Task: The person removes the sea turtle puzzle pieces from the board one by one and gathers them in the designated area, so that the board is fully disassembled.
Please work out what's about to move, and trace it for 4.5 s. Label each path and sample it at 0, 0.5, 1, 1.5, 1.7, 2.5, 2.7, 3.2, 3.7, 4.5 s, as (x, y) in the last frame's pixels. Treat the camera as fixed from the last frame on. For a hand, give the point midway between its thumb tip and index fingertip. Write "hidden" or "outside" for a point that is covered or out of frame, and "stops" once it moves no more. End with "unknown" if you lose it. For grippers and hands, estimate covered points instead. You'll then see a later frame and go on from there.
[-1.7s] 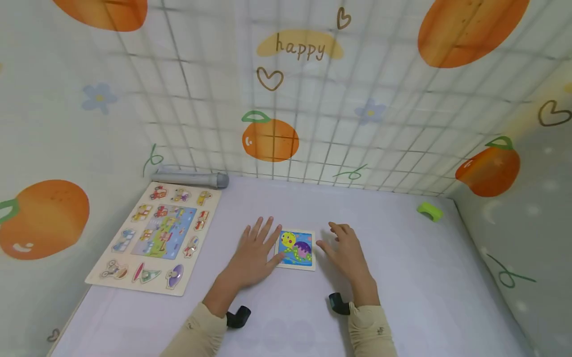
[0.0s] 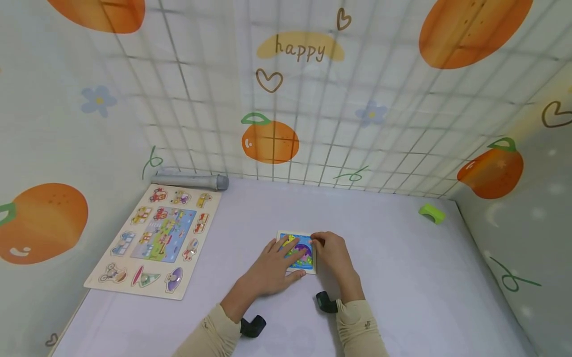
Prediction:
blue corner puzzle piece with purple tab: (307, 240) (306, 240) (306, 240) (306, 239) (306, 239) (320, 231) (332, 227) (356, 224) (376, 220) (380, 219)
right hand: (310, 239) (309, 239) (309, 238) (310, 237) (309, 238) (324, 231) (336, 228) (359, 224) (379, 222) (382, 222)

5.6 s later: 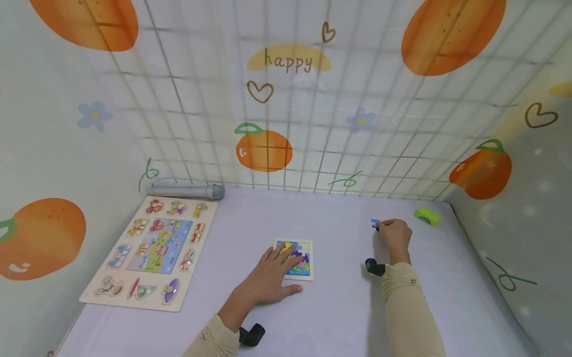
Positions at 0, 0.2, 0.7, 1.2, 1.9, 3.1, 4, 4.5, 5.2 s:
right hand: (378, 226) (378, 225) (380, 226) (379, 230) (354, 236) (304, 245) (300, 247) stops

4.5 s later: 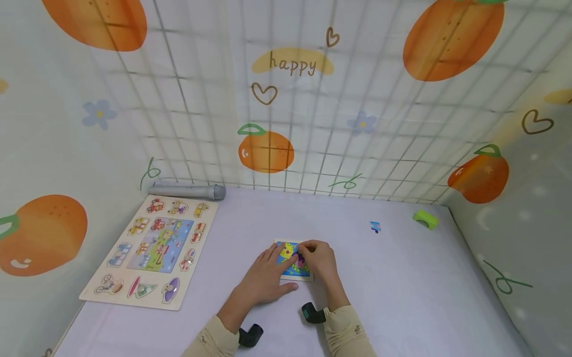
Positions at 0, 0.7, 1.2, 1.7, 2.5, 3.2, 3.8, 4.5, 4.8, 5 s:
blue and yellow edge puzzle piece: (294, 247) (295, 246) (294, 246) (299, 242) (320, 235) (338, 230) (346, 227) (349, 226) stops
right hand: (298, 247) (299, 247) (298, 246) (306, 241) (326, 233) (344, 229) (353, 225) (347, 226) (350, 224) (351, 223)

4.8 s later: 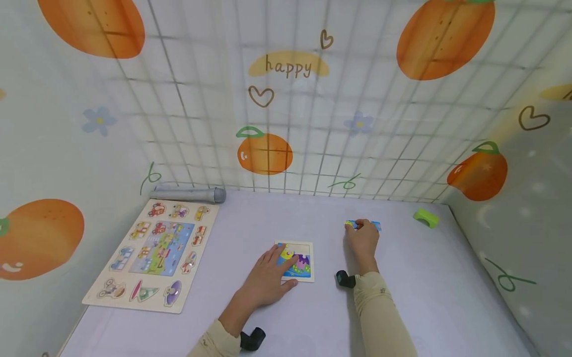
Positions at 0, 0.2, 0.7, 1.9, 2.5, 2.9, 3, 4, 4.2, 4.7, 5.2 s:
right hand: (350, 224) (351, 223) (354, 222) (345, 237) (314, 238) (292, 244) (290, 245) (285, 245) (284, 247) (284, 246) (287, 244)

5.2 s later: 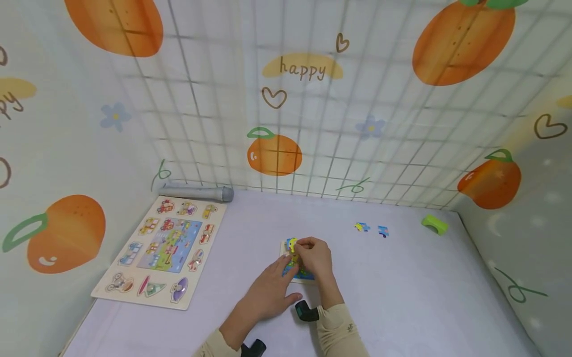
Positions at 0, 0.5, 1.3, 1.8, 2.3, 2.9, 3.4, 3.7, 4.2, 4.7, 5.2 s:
turtle head corner puzzle piece: (291, 244) (292, 244) (328, 233) (341, 228) (345, 227) stops
right hand: (294, 245) (294, 244) (329, 233) (342, 228) (347, 227) (343, 228) (346, 227) (346, 228) (346, 232) (344, 240) (333, 248)

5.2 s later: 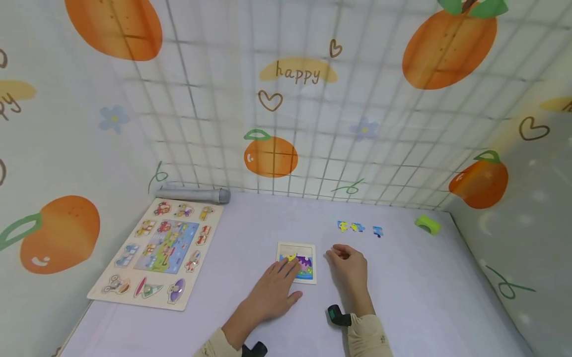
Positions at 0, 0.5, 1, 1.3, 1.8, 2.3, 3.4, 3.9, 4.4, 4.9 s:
purple turtle shell puzzle piece: (307, 263) (307, 263) (307, 263) (306, 263) (306, 262) (304, 262) (313, 256) (317, 255) (326, 254) (330, 253)
right hand: (328, 248) (312, 260) (309, 261) (308, 262) (308, 262) (309, 260) (316, 252) (321, 252) (331, 249) (335, 249)

